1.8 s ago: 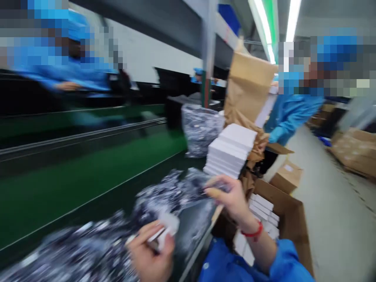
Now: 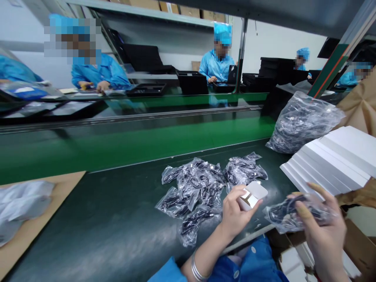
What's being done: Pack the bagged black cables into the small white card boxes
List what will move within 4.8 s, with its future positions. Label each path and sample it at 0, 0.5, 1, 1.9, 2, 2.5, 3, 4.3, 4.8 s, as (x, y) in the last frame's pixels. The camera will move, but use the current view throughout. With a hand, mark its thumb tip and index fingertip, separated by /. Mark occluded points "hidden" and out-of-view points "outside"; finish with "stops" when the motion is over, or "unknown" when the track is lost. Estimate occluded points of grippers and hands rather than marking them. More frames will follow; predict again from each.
small white card box: (251, 197) (250, 200) (249, 197) (259, 202) (255, 202) (252, 205) (250, 201) hidden hidden
bagged black cable: (297, 213) (266, 202) (257, 198) hidden hidden hidden (251, 200) hidden hidden
left hand: (259, 202)/(246, 193) (257, 204)/(244, 193) (252, 201)/(241, 190) (259, 215)/(259, 206) (257, 213)/(257, 209) (255, 212)/(248, 205) (258, 209)/(247, 201) unknown
right hand: (291, 202)/(300, 183) (284, 203)/(272, 200) (260, 196)/(259, 193) (252, 211)/(247, 209) (253, 213)/(248, 209) (250, 217)/(246, 211) (261, 199)/(251, 201) unknown

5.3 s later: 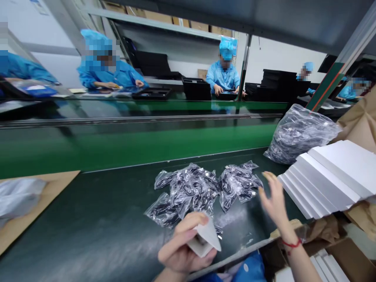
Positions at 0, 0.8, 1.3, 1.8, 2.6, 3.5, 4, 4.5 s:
small white card box: hidden (226, 208) (230, 214) (231, 212) (234, 213) (227, 204) (228, 200) (230, 204)
bagged black cable: hidden (251, 179) (248, 215) (246, 217) (243, 219) (223, 208) (222, 204) hidden
right hand: (266, 187)/(269, 175) (252, 176)/(249, 175) (246, 222)/(241, 214) unknown

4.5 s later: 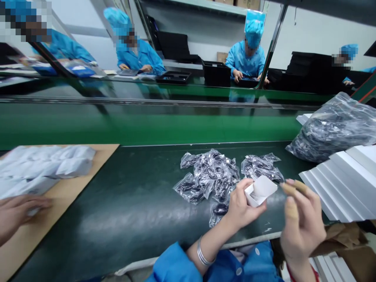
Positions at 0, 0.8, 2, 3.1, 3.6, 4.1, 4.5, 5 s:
small white card box: hidden hidden (117, 192) hidden (236, 232) (276, 210) (271, 212) (264, 208)
bagged black cable: hidden hidden hidden (248, 195) (248, 184) (264, 194) (291, 212) (275, 189)
left hand: (266, 201)/(254, 182) (265, 204)/(253, 182) (237, 223)/(246, 212) unknown
right hand: (278, 197)/(272, 185) (265, 207)/(257, 197) outside (253, 202)/(246, 188) (251, 187)/(242, 180) unknown

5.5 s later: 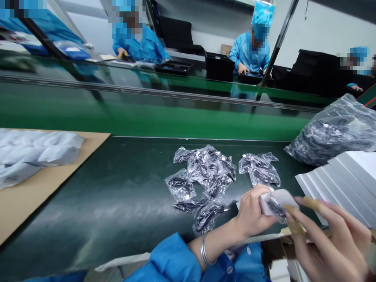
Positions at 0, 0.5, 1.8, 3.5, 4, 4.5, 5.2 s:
large pile of bagged black cables: (201, 182) (201, 182) (201, 182) (201, 182) (201, 182) (202, 172) (205, 162)
small pile of bagged black cables: (259, 168) (259, 168) (259, 168) (259, 168) (259, 168) (253, 166) (250, 162)
left hand: (288, 221)/(270, 193) (286, 215)/(267, 197) (278, 213)/(270, 194) (211, 211)/(223, 203) (199, 216)/(205, 197) (213, 193)/(218, 180) unknown
right hand: (294, 223)/(290, 213) (292, 212)/(296, 195) (265, 224)/(264, 216) unknown

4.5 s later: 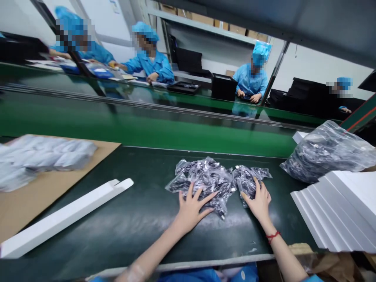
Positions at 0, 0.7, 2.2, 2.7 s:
small white card box: (66, 217) hidden (232, 210) (239, 205)
bagged black cable: hidden (222, 198) (243, 210) (238, 209)
large pile of bagged black cables: (201, 183) (204, 175) stops
right hand: (242, 192)/(254, 179) (227, 203)/(224, 190) (256, 220)/(240, 208) (262, 214)/(260, 197)

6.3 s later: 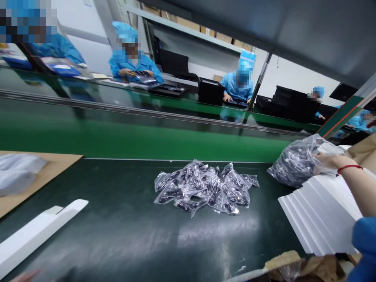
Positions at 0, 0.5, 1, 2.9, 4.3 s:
small white card box: (36, 233) (69, 231) (107, 228) (220, 223) (219, 224)

